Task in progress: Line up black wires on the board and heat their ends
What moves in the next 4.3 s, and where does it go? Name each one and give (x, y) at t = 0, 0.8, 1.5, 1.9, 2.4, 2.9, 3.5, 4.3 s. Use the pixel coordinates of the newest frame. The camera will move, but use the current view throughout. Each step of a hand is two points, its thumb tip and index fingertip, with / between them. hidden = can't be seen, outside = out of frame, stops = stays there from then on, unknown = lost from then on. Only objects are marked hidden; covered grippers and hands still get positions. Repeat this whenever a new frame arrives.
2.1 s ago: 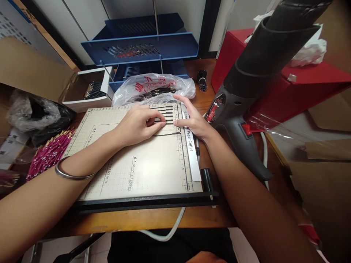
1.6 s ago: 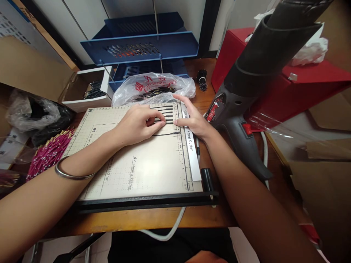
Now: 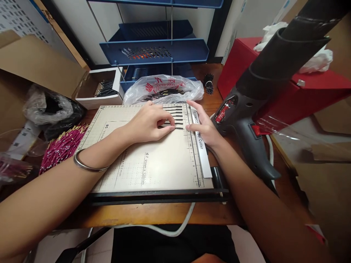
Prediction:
left hand: (174, 127)/(171, 130) (175, 119)/(173, 126) (170, 131)/(175, 128) (171, 130)/(168, 132) (173, 131)/(169, 132) (174, 122)/(174, 126) (175, 121)/(174, 124) (170, 114)/(175, 120)
right hand: (186, 128)/(184, 102) (180, 128)/(184, 102) (180, 128)/(183, 102) (181, 127)/(183, 101) (180, 131)/(182, 131) (182, 122)/(183, 124) (180, 122)/(181, 125) (183, 121)/(183, 123)

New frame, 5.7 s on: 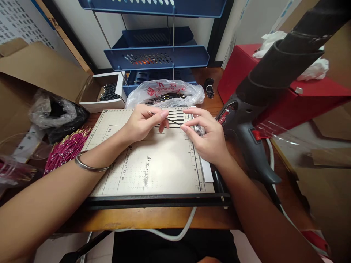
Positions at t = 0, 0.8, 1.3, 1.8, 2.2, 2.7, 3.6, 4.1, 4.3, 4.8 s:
short black wire: (171, 121) (167, 123) (174, 132) (173, 131) (174, 131) stops
left hand: (175, 111)/(166, 130) (162, 98)/(167, 121) (175, 131)/(171, 129) (172, 130)/(170, 133) (174, 131)/(172, 133) (175, 130)/(173, 133) stops
right hand: (182, 126)/(183, 130) (182, 129)/(182, 132) (187, 125)/(192, 108) (186, 130)/(193, 106) (185, 131)/(195, 107) (185, 131)/(194, 106) (186, 132)/(193, 108) stops

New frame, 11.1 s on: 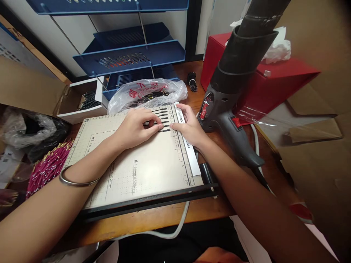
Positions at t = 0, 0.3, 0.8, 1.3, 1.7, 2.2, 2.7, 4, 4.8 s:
left hand: (163, 125)/(160, 128) (163, 125)/(160, 128) (163, 125)/(160, 128) (163, 125)/(160, 128) (162, 124)/(159, 127) (161, 121)/(158, 124) (161, 114)/(159, 115) stops
right hand: (171, 125)/(176, 106) (170, 125)/(175, 106) (170, 125)/(175, 106) (171, 126)/(175, 106) (171, 125)/(175, 106) (171, 124)/(177, 105) (169, 112)/(175, 94) (168, 115)/(173, 96) (168, 114)/(172, 96)

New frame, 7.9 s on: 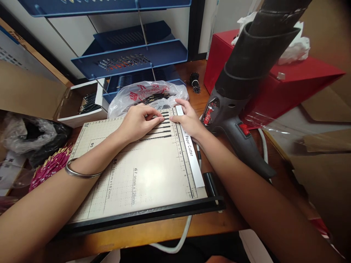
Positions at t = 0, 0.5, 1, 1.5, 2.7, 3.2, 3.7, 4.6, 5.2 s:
dark gray heat gun: (236, 91) (236, 91) (236, 91) (237, 90) (237, 81) outside hidden hidden outside
left hand: (162, 118)/(161, 120) (162, 116)/(160, 119) (154, 106)/(152, 115) (151, 106)/(150, 114) (150, 108)/(149, 113) (148, 109)/(149, 114) (141, 110)/(142, 114) (129, 100)/(122, 108) (129, 104)/(129, 113)
right hand: (170, 118)/(173, 100) (171, 115)/(174, 99) (239, 133)/(244, 112) (234, 139)/(238, 115) (240, 97)/(205, 94) unknown

